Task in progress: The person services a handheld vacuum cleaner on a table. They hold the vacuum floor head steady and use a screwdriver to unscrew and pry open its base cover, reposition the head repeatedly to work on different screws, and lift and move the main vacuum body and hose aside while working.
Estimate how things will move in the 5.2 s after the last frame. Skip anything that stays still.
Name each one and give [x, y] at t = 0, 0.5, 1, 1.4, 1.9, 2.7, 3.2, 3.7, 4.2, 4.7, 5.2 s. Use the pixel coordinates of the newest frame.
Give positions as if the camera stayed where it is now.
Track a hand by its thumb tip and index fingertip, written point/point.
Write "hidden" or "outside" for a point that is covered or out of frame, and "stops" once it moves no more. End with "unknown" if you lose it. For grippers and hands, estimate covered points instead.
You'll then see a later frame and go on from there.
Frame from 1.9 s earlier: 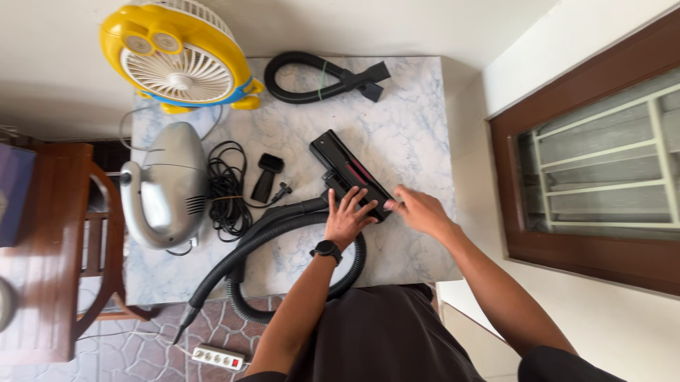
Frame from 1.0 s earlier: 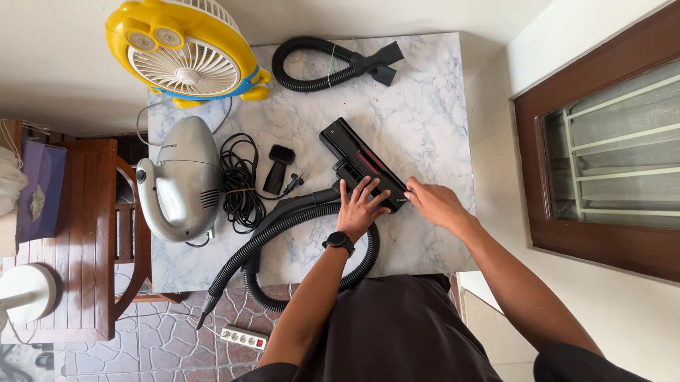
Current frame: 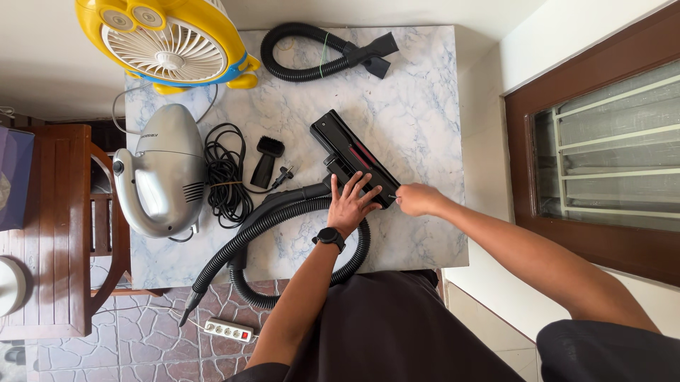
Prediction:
black-handled screwdriver: [395, 197] [398, 195] [394, 190] [404, 190] [408, 200] [417, 199] [415, 190] [413, 184] [412, 189] stops
right hand: [401, 204]/[407, 209] [398, 196]/[399, 203] [405, 194]/[404, 193] [398, 192]/[403, 192] [396, 186]/[395, 189] [414, 203]/[415, 196] [410, 190]/[412, 190] [409, 179]/[420, 175] [410, 182]/[421, 181] [415, 178]/[422, 185] [414, 174]/[423, 183]

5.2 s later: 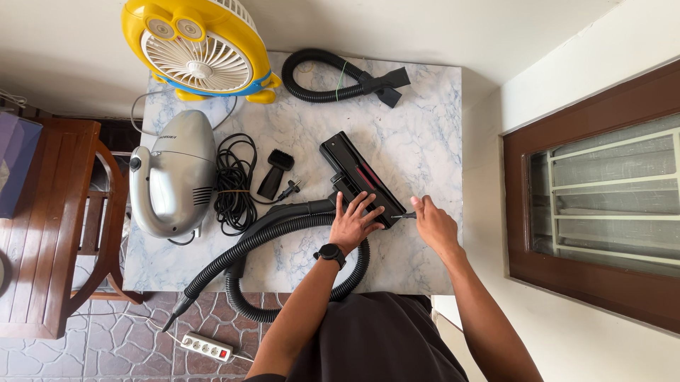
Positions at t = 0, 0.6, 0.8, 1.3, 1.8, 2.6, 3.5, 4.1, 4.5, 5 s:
black-handled screwdriver: [409, 215] [407, 217] [407, 217] [407, 217] [406, 216] [398, 221] [394, 220] [416, 225] [413, 223] [393, 224]
right hand: [414, 201]/[421, 210] [408, 209]/[417, 208] [400, 216]/[409, 214] [405, 212]/[417, 224] [416, 222]/[404, 218] [404, 223]/[406, 228] [405, 222]/[402, 222] [401, 223]/[403, 228] [396, 225]/[397, 230] [408, 228]/[403, 222]

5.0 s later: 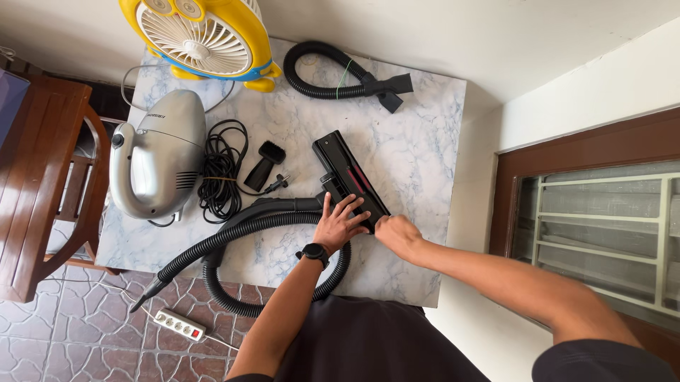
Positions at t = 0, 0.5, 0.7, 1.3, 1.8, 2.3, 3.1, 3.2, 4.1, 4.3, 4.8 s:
black-handled screwdriver: [379, 226] [394, 225] [389, 225] [384, 215] [388, 225] [387, 222] [387, 223] [387, 223] [382, 224] [387, 220] [383, 223]
right hand: [394, 232]/[390, 226] [379, 225]/[378, 234] [379, 227]/[381, 232] [388, 225]/[390, 221] [389, 226]/[388, 231] [388, 223]/[387, 229] [389, 226]/[388, 232] [389, 225]/[389, 231] [394, 232]/[393, 231] [389, 222]/[395, 228] [397, 227]/[400, 228]

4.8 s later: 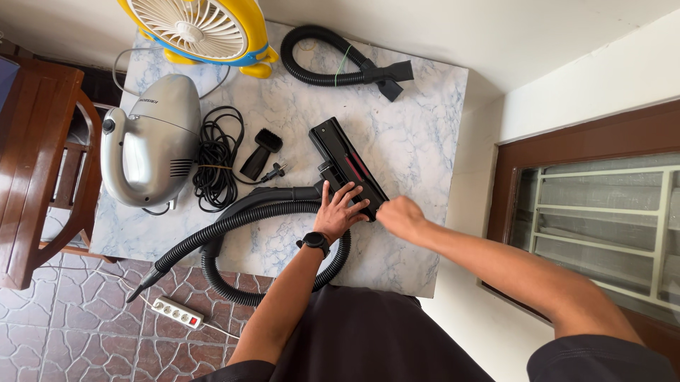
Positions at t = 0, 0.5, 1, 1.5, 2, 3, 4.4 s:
black-handled screwdriver: [380, 213] [384, 208] [384, 209] [384, 206] [382, 205] [379, 213] [399, 221]
right hand: [395, 217]/[397, 218] [393, 213]/[396, 214] [384, 209]/[388, 216] [395, 211]/[391, 210] [391, 214]/[391, 210] [372, 212]/[375, 208] [400, 190]/[397, 188]

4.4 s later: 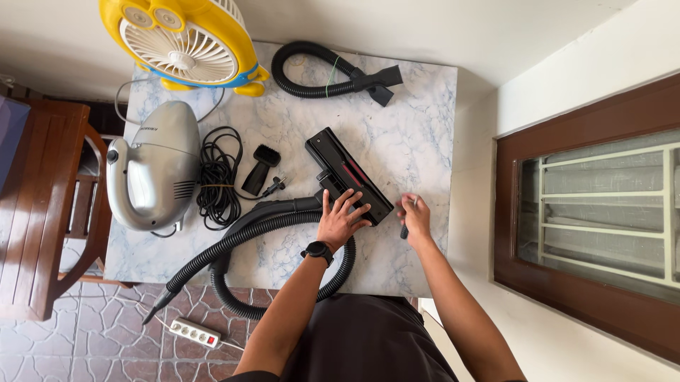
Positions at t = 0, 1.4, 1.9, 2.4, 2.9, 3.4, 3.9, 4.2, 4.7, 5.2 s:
black vacuum floor head with attached hose: [348, 176] [348, 179] [343, 194] [341, 200] [342, 199] [346, 199] stops
black-handled screwdriver: [405, 224] [395, 206] [384, 221] [377, 221] [367, 211] [370, 212] [368, 212] [364, 211] [364, 212] [361, 217]
left hand: [371, 224]/[370, 204] [362, 217]/[361, 199] [346, 199]/[329, 187] [343, 203]/[323, 184] [347, 201]/[327, 179] [350, 202]/[330, 180] stops
right hand: [403, 194]/[400, 192] [394, 203]/[391, 204] [382, 222]/[385, 223] [377, 225]/[380, 220] [370, 215]/[371, 212] [372, 214]/[376, 214] [369, 215]/[375, 216] [365, 214]/[368, 211] [362, 210]/[363, 210] [375, 224]/[369, 219]

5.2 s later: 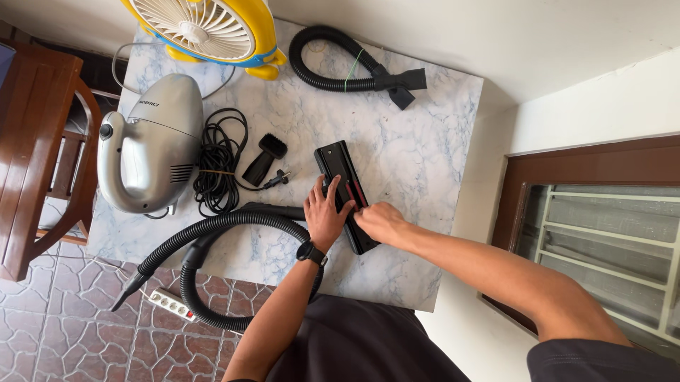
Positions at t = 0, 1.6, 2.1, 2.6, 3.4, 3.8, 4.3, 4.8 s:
black-handled screwdriver: [358, 213] [353, 195] [363, 213] [363, 213] [362, 214] [361, 211] [360, 209] [353, 205]
left hand: [353, 201]/[336, 176] [361, 214]/[364, 198] [369, 219]/[369, 207] [366, 220]/[368, 208] [344, 208]/[339, 179] [346, 213]/[342, 184] stops
right hand: [371, 222]/[365, 216] [354, 176]/[368, 150] outside unknown

